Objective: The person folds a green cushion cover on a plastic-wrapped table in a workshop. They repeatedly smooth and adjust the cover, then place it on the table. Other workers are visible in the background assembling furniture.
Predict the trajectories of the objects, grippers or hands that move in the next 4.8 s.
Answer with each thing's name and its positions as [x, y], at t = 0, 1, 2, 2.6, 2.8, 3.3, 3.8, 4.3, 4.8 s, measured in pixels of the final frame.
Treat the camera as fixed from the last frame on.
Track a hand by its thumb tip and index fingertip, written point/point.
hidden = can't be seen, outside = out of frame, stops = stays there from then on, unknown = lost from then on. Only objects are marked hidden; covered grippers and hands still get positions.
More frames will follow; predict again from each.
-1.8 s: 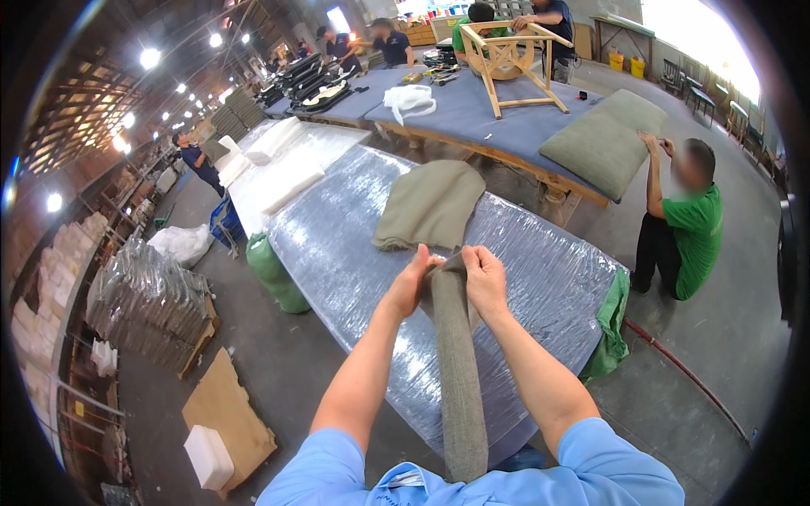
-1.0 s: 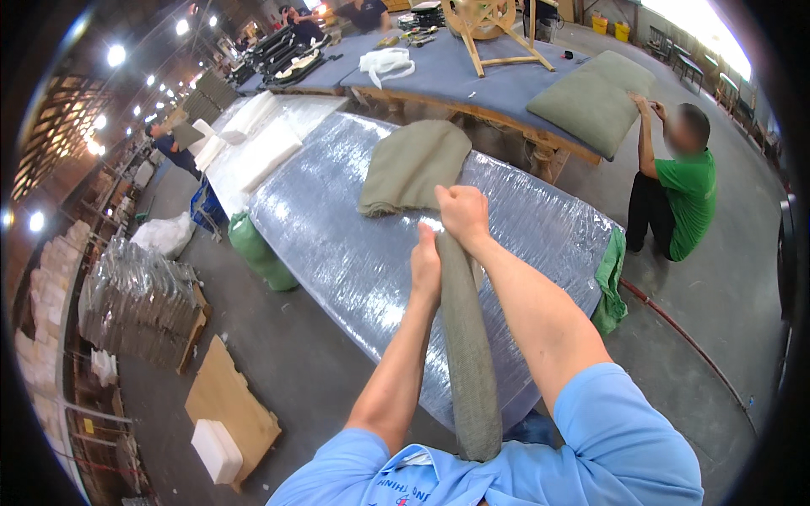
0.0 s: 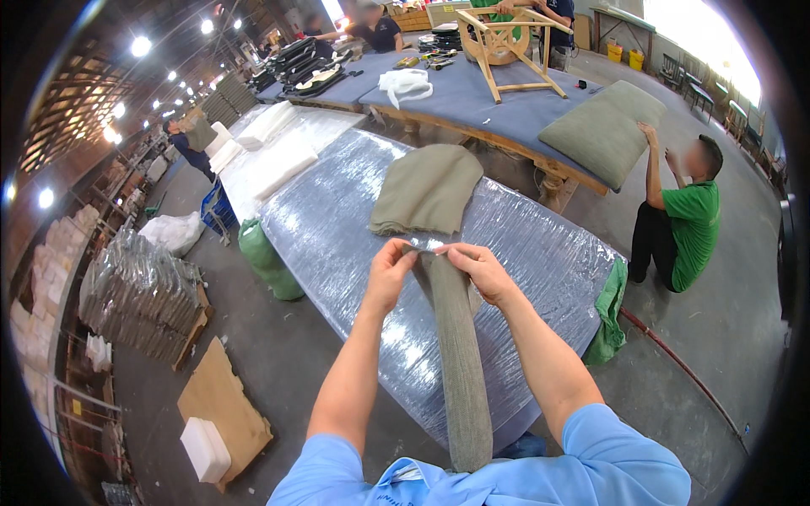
olive green cushion in fabric cover: [462, 357] [463, 355] [468, 356] [431, 374] [427, 400] [498, 419] [521, 430] [518, 445] [513, 446]
left hand: [418, 251]/[419, 247] [424, 211]/[430, 240] [446, 238]/[462, 264] [371, 281]/[386, 281] [320, 375]/[342, 363] [414, 435]/[426, 429] [454, 417]/[447, 416] [443, 397]/[440, 404] [444, 396]/[441, 403]
right hand: [451, 249]/[438, 251] [447, 245]/[446, 262] [457, 208]/[465, 232] [493, 273]/[502, 281] [524, 345]/[519, 353] [572, 326]/[574, 334] [518, 371]/[505, 346] [473, 394]/[477, 375] [462, 380]/[475, 378]

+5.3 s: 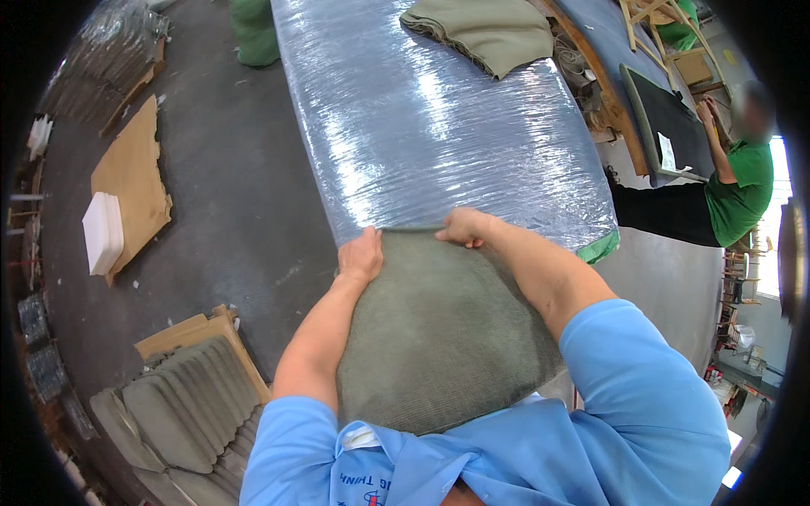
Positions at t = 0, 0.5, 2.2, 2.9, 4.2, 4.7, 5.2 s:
olive green cushion in fabric cover: [443, 331] [436, 341] [454, 313] [457, 305] [444, 284] [477, 313] [490, 328]
left hand: [379, 233]/[370, 240] [380, 246]/[360, 258] [313, 286]/[331, 291] [260, 325]/[302, 309] [248, 253]/[287, 219] [319, 218]/[369, 181] [388, 251]/[414, 221]
right hand: [433, 241]/[444, 228] [435, 219]/[444, 224] [519, 216]/[502, 223] [578, 223]/[533, 234] [602, 300]/[577, 286] [558, 370]/[539, 328] [561, 387]/[544, 340]

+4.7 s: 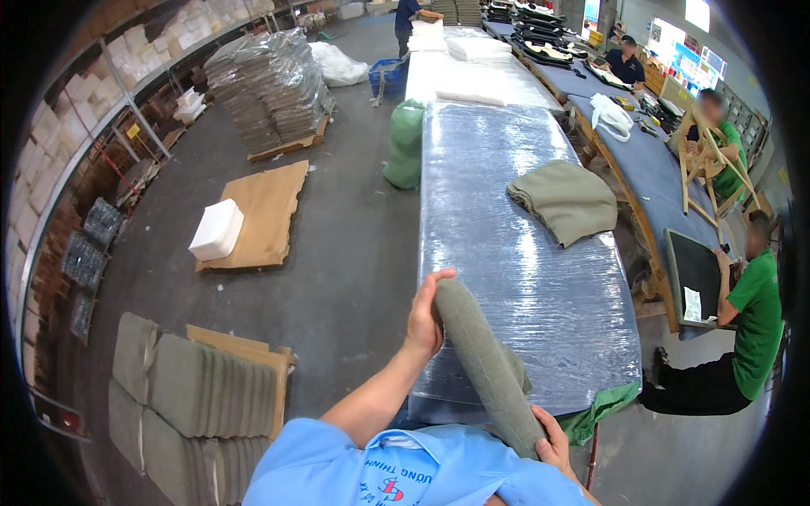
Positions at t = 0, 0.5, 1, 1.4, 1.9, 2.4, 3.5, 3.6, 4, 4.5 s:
olive green cushion in fabric cover: [489, 367] [493, 377] [464, 369] [463, 350] [471, 343] [462, 324] [489, 326] [492, 332] [464, 311] [467, 328]
left hand: [425, 277]/[453, 273] [451, 296]/[467, 292] [390, 296]/[414, 286] [409, 309]/[419, 290] [429, 313]/[425, 300] [385, 247]/[396, 231] [439, 287]/[431, 283] [439, 289]/[433, 284] [409, 274]/[412, 263] [424, 274]/[433, 273]
right hand: [540, 441]/[534, 413] [540, 457]/[537, 426] [517, 422]/[511, 394] [462, 282]/[442, 278] [470, 292]/[451, 295] [446, 216]/[423, 222] [454, 273]/[438, 281] [455, 276]/[440, 283] [457, 232]/[431, 246] [442, 259]/[425, 267]

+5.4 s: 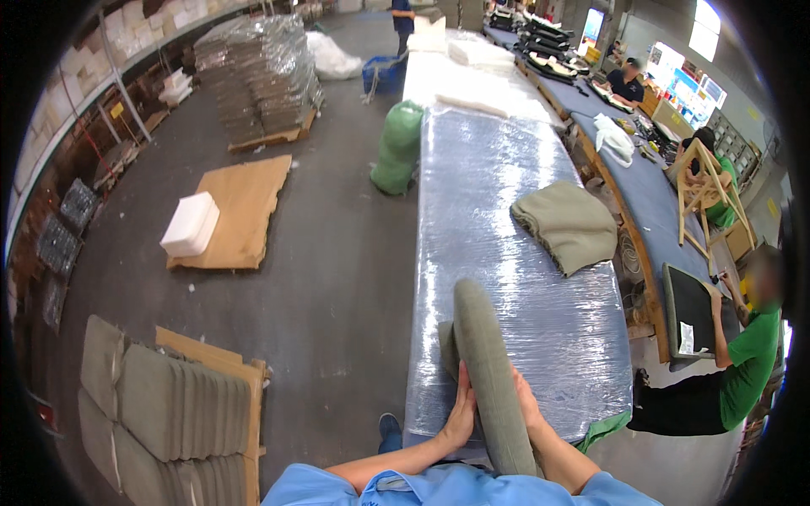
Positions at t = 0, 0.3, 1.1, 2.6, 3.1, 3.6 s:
olive green cushion in fabric cover: [490, 377] [493, 350] [495, 362] [529, 373] [424, 335] [445, 389]
left hand: [475, 388]/[464, 362] [480, 342]/[475, 320] [466, 378]/[474, 347] [481, 407]/[479, 381] [408, 383]/[421, 378] [446, 410]/[476, 407]
right hand: [515, 369]/[499, 355] [527, 333]/[509, 319] [525, 389]/[512, 356] [488, 416]/[487, 402] [451, 390]/[465, 377] [472, 438]/[486, 394]

